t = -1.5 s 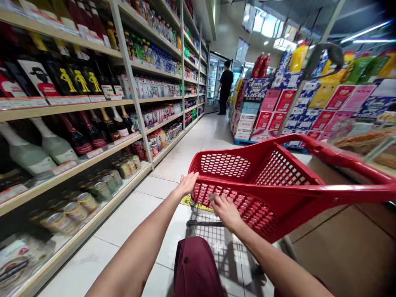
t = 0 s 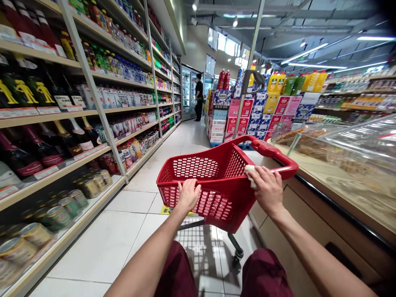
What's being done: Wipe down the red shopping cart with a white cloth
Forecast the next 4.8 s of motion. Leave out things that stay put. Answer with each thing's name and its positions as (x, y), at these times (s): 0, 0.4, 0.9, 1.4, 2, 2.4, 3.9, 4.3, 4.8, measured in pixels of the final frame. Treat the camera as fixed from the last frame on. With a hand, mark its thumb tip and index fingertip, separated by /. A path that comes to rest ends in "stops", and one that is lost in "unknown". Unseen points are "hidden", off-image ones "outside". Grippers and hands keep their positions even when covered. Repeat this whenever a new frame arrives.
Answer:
white cloth: (251, 172) (269, 171) (266, 178) (238, 176) (208, 208) (205, 185) (185, 211) (181, 216) (197, 185)
left hand: (199, 187)/(200, 185) (203, 187)/(202, 184) (202, 186)/(202, 184) (201, 188)/(201, 184) (191, 200)/(200, 185) (201, 197)/(203, 201) (172, 178)/(178, 186) (172, 178)/(178, 187) (184, 183)/(187, 184)
right hand: (253, 183)/(246, 174) (271, 178)/(264, 169) (270, 196)/(264, 185) (242, 197)/(234, 189) (215, 217)/(206, 211) (211, 189)/(207, 180) (183, 215)/(180, 213) (180, 218)/(176, 218) (204, 206)/(196, 201)

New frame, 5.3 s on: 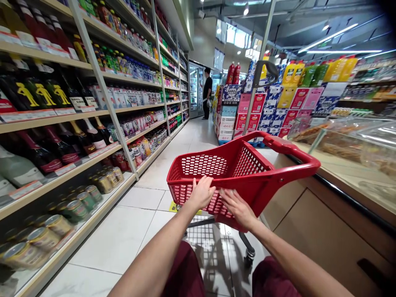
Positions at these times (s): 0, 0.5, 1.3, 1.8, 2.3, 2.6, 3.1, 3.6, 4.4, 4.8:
red shopping cart: (226, 181) (225, 178) (229, 185) (234, 189) (234, 190) (237, 189) stops
white cloth: (223, 194) (240, 193) (317, 165) (306, 174) (291, 182) (285, 179) (271, 183) (322, 173) (319, 172) (313, 174)
left hand: (214, 186)/(214, 179) (218, 190)/(216, 177) (222, 202)/(221, 185) (221, 209)/(223, 191) (222, 211)/(223, 193) (227, 210)/(226, 192) stops
right hand: (228, 206)/(220, 200) (242, 203)/(233, 196) (311, 175)/(300, 162) (306, 182)/(297, 173) (294, 190)/(289, 181) (286, 187)/(281, 180) (278, 192)/(270, 185) (316, 188)/(306, 177) (305, 187)/(303, 171) (303, 188)/(301, 172)

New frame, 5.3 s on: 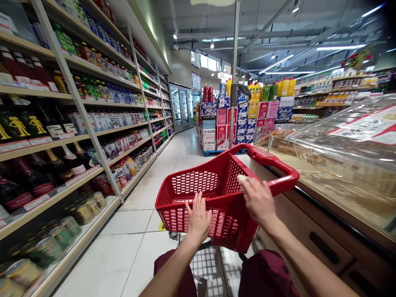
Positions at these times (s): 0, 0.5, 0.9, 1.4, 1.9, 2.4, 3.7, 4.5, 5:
red shopping cart: (213, 197) (213, 196) (212, 198) (212, 196) (211, 199) (211, 199) (208, 197) (205, 200) (206, 199)
white cloth: (242, 180) (206, 198) (191, 201) (172, 201) (179, 198) (199, 196) (198, 194) (228, 188) (226, 189)
left hand: (208, 210)/(207, 196) (206, 201)/(208, 194) (193, 207)/(198, 198) (176, 209)/(180, 198) (179, 209)/(184, 197) (193, 208)/(200, 197) (192, 206)/(199, 195) (224, 199)/(229, 188) (221, 199)/(226, 189)
right hand: (248, 188)/(244, 178) (236, 194)/(232, 183) (231, 199)/(227, 192) (227, 200)/(225, 191) (226, 201)/(224, 192) (227, 202)/(223, 193) (247, 186)/(247, 180) (249, 189)/(246, 182) (250, 190)/(246, 181)

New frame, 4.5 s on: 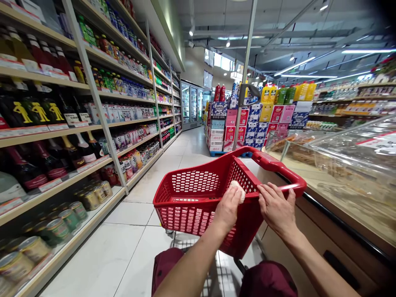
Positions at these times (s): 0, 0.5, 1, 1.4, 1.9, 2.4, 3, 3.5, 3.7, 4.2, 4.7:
red shopping cart: (212, 200) (213, 200) (212, 200) (212, 200) (212, 197) (214, 199) (213, 199) (214, 197) (214, 196) (216, 197) (219, 195)
white cloth: (238, 191) (235, 192) (232, 193) (232, 192) (211, 196) (282, 178) (274, 179) (255, 185) (282, 175) (250, 184) (295, 175)
left hand: (232, 201)/(239, 191) (228, 201)/(236, 191) (225, 202)/(232, 193) (225, 202)/(232, 193) (210, 209)/(212, 190) (209, 211)/(210, 201) (210, 210)/(210, 201) (210, 212)/(211, 199) (213, 211)/(211, 198) (214, 211)/(212, 196) (218, 211)/(215, 195)
right hand: (260, 194)/(257, 186) (262, 195)/(257, 186) (263, 195)/(258, 186) (262, 194)/(258, 186) (210, 204)/(208, 191) (289, 185)/(283, 179) (282, 193)/(274, 185) (272, 195)/(262, 186) (281, 191)/(275, 181) (271, 196)/(259, 187) (289, 189)/(283, 177)

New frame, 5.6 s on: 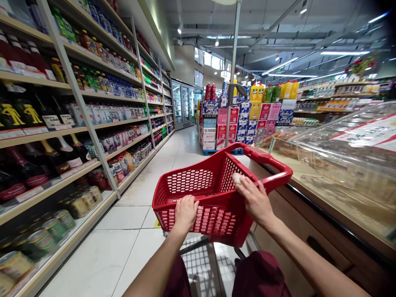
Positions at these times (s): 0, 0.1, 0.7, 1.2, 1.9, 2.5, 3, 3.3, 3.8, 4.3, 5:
red shopping cart: (209, 195) (209, 195) (212, 194) (214, 194) (214, 190) (213, 186) (219, 184) (219, 184) (217, 183) stops
white cloth: (237, 179) (243, 178) (235, 179) (232, 184) (240, 176) (222, 192) (213, 203) (224, 203) (218, 231) (230, 213) (234, 230)
left hand: (196, 201)/(195, 201) (196, 201)/(194, 203) (203, 201)/(200, 204) (209, 200)/(204, 202) (197, 212)/(195, 211) (201, 225)/(201, 207) (206, 218)/(212, 206) (206, 220)/(214, 208) (201, 211)/(209, 207) (198, 212)/(207, 207) (233, 246)/(234, 253)
right hand: (253, 190)/(243, 182) (252, 190)/(243, 181) (240, 195)/(235, 185) (248, 192)/(238, 188) (239, 191)/(232, 185) (228, 201)/(219, 196) (224, 217)/(214, 207) (230, 219)/(222, 212) (217, 232)/(207, 227) (239, 226)/(233, 216) (244, 229)/(239, 222)

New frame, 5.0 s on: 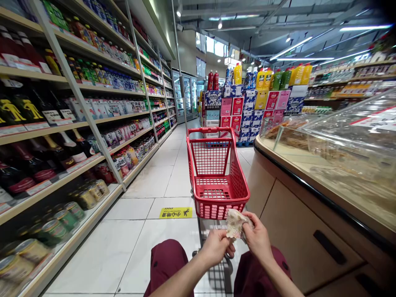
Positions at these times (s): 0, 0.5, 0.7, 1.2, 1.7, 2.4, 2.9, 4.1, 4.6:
white cloth: (235, 223) (243, 191) (238, 202) (226, 219) (213, 215) (226, 222) (236, 204) (218, 200) (242, 197)
left hand: (233, 239)/(235, 246) (220, 212)/(223, 197) (207, 206)/(213, 197) (200, 206)/(210, 200) (203, 207)/(211, 202) (201, 208)/(210, 204) (201, 207)/(210, 204) (202, 214)/(210, 198) (200, 216)/(207, 199)
right hand: (246, 223)/(240, 215) (246, 204)/(240, 198) (243, 213)/(236, 206) (232, 221)/(221, 215) (217, 223)/(208, 216) (232, 226)/(223, 221) (242, 218)/(234, 212) (231, 211)/(220, 199) (241, 209)/(233, 195)

